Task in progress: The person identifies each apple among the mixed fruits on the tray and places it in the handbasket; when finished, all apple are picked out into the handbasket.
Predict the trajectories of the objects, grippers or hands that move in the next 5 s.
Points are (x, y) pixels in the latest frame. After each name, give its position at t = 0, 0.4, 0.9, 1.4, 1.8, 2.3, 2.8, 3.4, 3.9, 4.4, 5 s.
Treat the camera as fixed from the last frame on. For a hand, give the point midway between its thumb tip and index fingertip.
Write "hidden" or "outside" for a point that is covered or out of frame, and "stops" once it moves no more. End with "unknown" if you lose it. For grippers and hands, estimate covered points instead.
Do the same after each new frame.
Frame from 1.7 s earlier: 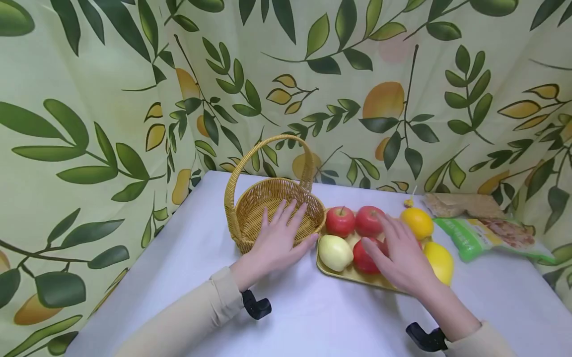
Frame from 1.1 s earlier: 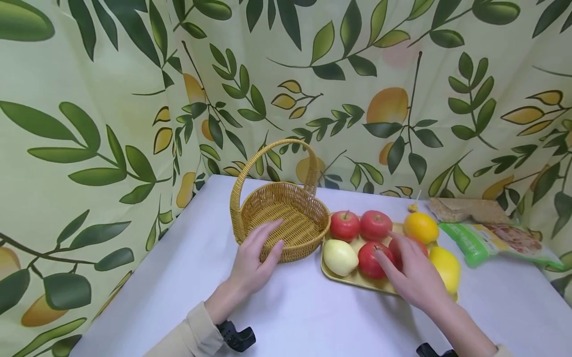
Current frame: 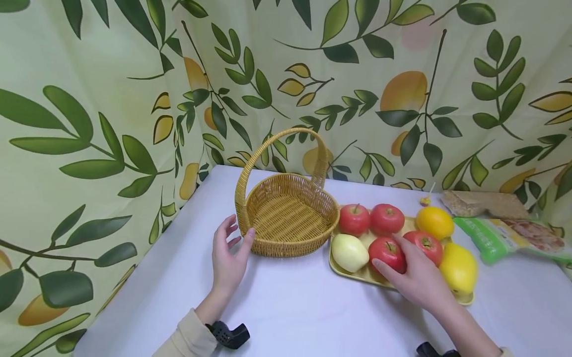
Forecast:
red apple: (386, 255) (387, 255) (389, 245) (386, 233) (378, 221) (367, 213) (359, 209) (350, 202) (341, 199) (334, 196) (323, 194)
right hand: (387, 250) (389, 251) (394, 240) (394, 227) (387, 214) (377, 204) (368, 200) (358, 194) (348, 191) (341, 190) (329, 189)

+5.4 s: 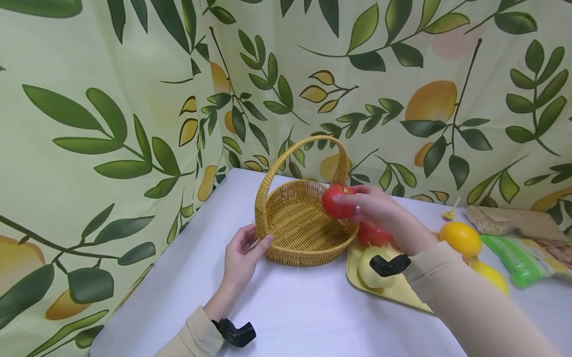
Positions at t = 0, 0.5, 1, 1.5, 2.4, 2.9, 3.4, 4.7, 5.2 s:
red apple: (340, 201) (331, 199) (329, 199) (322, 199) (314, 201) (311, 202) (306, 199) stops
right hand: (344, 195) (335, 193) (332, 194) (325, 191) (318, 194) (314, 195) (310, 193) (308, 194) (314, 194)

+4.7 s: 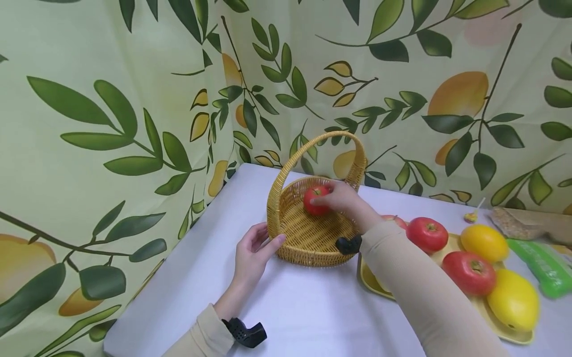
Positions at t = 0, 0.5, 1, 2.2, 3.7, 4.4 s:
right hand: (321, 192) (328, 192) (345, 192) (409, 210) (485, 256) (476, 270)

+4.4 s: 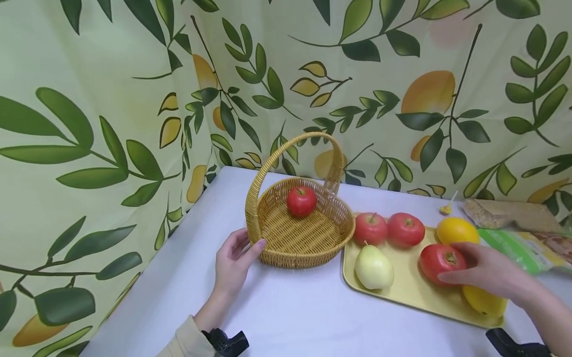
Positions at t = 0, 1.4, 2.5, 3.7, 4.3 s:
red apple: (442, 264) (437, 243) (403, 224) (370, 212) (357, 210)
right hand: (451, 261) (450, 236) (412, 211) (380, 200) (365, 200)

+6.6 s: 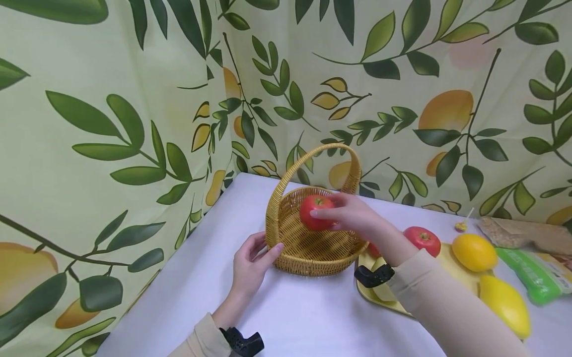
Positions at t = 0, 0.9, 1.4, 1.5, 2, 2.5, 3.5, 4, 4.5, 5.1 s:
red apple: (318, 212) (303, 220) (296, 221) (295, 222) (292, 224) (292, 226) (298, 227) stops
right hand: (321, 206) (303, 214) (296, 216) (295, 218) (289, 219) (291, 220) (303, 217) (318, 213) (338, 215) (373, 217)

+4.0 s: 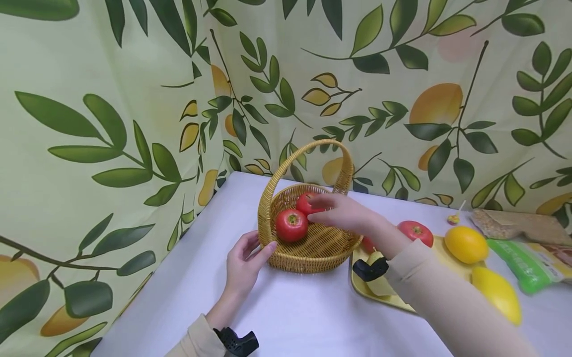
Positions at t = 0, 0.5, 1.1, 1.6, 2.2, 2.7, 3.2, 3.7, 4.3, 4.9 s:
right hand: (310, 210) (331, 211) (366, 212) (390, 218) (415, 221) (431, 225) (427, 229) (420, 233) stops

